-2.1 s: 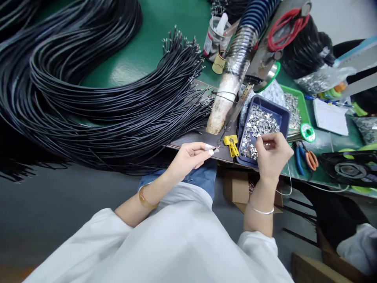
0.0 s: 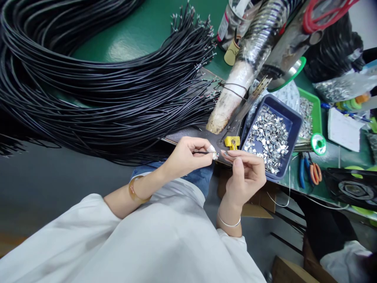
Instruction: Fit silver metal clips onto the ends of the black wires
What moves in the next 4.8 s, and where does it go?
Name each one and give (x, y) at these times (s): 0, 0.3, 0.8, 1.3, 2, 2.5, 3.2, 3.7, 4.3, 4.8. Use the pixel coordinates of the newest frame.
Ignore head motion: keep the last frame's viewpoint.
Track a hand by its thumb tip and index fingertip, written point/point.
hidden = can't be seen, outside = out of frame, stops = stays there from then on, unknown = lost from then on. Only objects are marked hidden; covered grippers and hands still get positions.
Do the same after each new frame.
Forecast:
black wire: (200, 153) (201, 153) (201, 151) (200, 148) (202, 142) stops
silver metal clip: (225, 154) (222, 156) (229, 154) (224, 152) (223, 146) (222, 145) (221, 145) (221, 146) (221, 144) (219, 144)
thin solder wire: (285, 206) (285, 205) (285, 205) (284, 203) (285, 199) (284, 197) (286, 199) (286, 199) (285, 199) (285, 194)
left hand: (216, 159)/(213, 159) (215, 159)/(213, 161) (213, 158)/(212, 159) (214, 152)/(215, 154) (218, 147)/(219, 149) (216, 147)/(218, 149) (216, 148)/(219, 150) (217, 150)/(220, 151) (217, 148)/(219, 150) (215, 146)/(219, 148)
right hand: (234, 157)/(235, 160) (232, 156)/(233, 160) (235, 161)/(237, 161) (225, 157)/(227, 156) (222, 154)/(224, 155) (221, 154)/(224, 154) (222, 153)/(223, 154) (221, 154)/(223, 156) (221, 151)/(222, 151) (218, 152)/(219, 153)

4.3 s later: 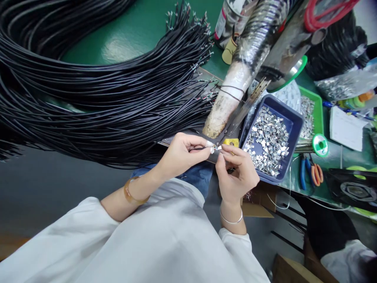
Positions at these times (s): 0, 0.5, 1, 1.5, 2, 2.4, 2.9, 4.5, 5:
right hand: (219, 155)/(220, 156) (216, 156)/(217, 157) (216, 157)/(217, 159) (221, 156)/(222, 156) (222, 158)/(224, 160) (221, 157)/(224, 159) (228, 160)/(230, 160) (219, 155)/(220, 157) (218, 155)/(220, 158)

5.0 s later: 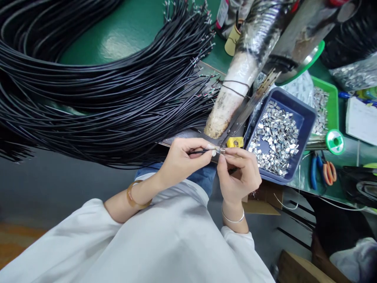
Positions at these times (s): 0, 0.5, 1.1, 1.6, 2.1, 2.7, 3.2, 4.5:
black wire: (199, 153) (199, 176) hidden hidden hidden hidden hidden hidden
black wire: hidden hidden (150, 107) (198, 160) (201, 161) (214, 165) (200, 157) (200, 151)
silver metal clip: (221, 152) (220, 180) hidden hidden hidden hidden hidden hidden
silver metal clip: hidden hidden (258, 146) (269, 164) (223, 158) (222, 162) (232, 161) (223, 149)
thin solder wire: (293, 208) (294, 211) (295, 213) (296, 219) (299, 227) (297, 224) (293, 225) (295, 213)
left hand: (216, 153)/(220, 154) (209, 180)/(215, 177) (155, 93)/(151, 100) (220, 169)/(216, 164) (220, 163)/(217, 170) (216, 165)/(213, 170) (219, 162)/(214, 161) (216, 153)/(216, 157)
right hand: (220, 155)/(223, 159) (283, 181)/(315, 184) (256, 145)/(260, 147) (274, 163)/(282, 173) (225, 161)/(224, 160) (224, 164)/(222, 165) (233, 168)/(233, 165) (221, 158)/(223, 160)

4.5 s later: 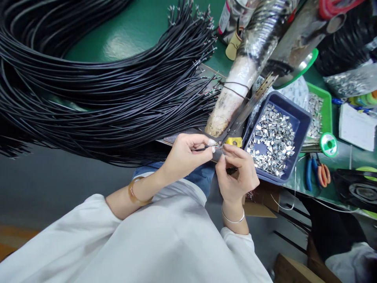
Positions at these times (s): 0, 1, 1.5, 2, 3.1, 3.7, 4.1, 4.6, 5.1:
black wire: (200, 149) (202, 150) (202, 152) (197, 158) (200, 150) (200, 151) (203, 169) hidden hidden
black wire: hidden hidden hidden hidden hidden hidden hidden (173, 108) (200, 230)
silver metal clip: (222, 148) (221, 147) (221, 150) (218, 158) (222, 150) (220, 151) (220, 173) hidden hidden
thin solder wire: (290, 208) (290, 207) (290, 208) (285, 215) (289, 212) (293, 207) (291, 210) (290, 212) (290, 215)
left hand: (216, 151)/(216, 155) (218, 151)/(215, 154) (216, 153)/(215, 158) (214, 160)/(207, 171) (217, 153)/(216, 156) (218, 152)/(216, 154) (213, 170)/(216, 170) (175, 108)/(177, 110) (193, 227)/(192, 230)
right hand: (221, 157)/(222, 158) (222, 153)/(223, 154) (224, 157)/(226, 158) (229, 163)/(229, 162) (221, 156)/(223, 160) (219, 157)/(221, 160) unknown

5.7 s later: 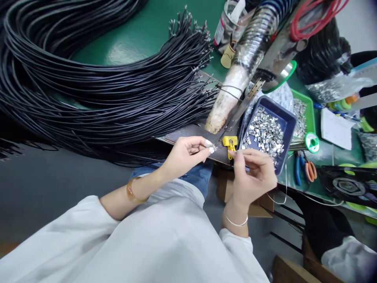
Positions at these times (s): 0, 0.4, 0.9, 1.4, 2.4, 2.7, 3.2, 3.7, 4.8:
black wire: (200, 148) (202, 152) (202, 157) (199, 147) (202, 142) (202, 143) (202, 151) (200, 149) (202, 144)
silver metal clip: (233, 153) (218, 150) (218, 154) (223, 154) (220, 144) (221, 145) (218, 152) (220, 148) (219, 145)
thin solder wire: (282, 204) (284, 200) (283, 199) (279, 196) (280, 191) stops
left hand: (217, 152)/(212, 152) (216, 153)/(215, 156) (215, 155)/(212, 164) (216, 154)/(214, 154) (217, 145)/(218, 146) (215, 146)/(216, 148) (213, 156)/(212, 158) (214, 153)/(216, 155) (216, 148)/(214, 149)
right hand: (239, 152)/(242, 157) (220, 152)/(218, 152) (219, 156)/(217, 158) (224, 158)/(224, 157) (219, 151)/(221, 151) (219, 153)/(222, 154) (221, 153)/(221, 154) (225, 154)/(227, 154) (220, 151)/(220, 150)

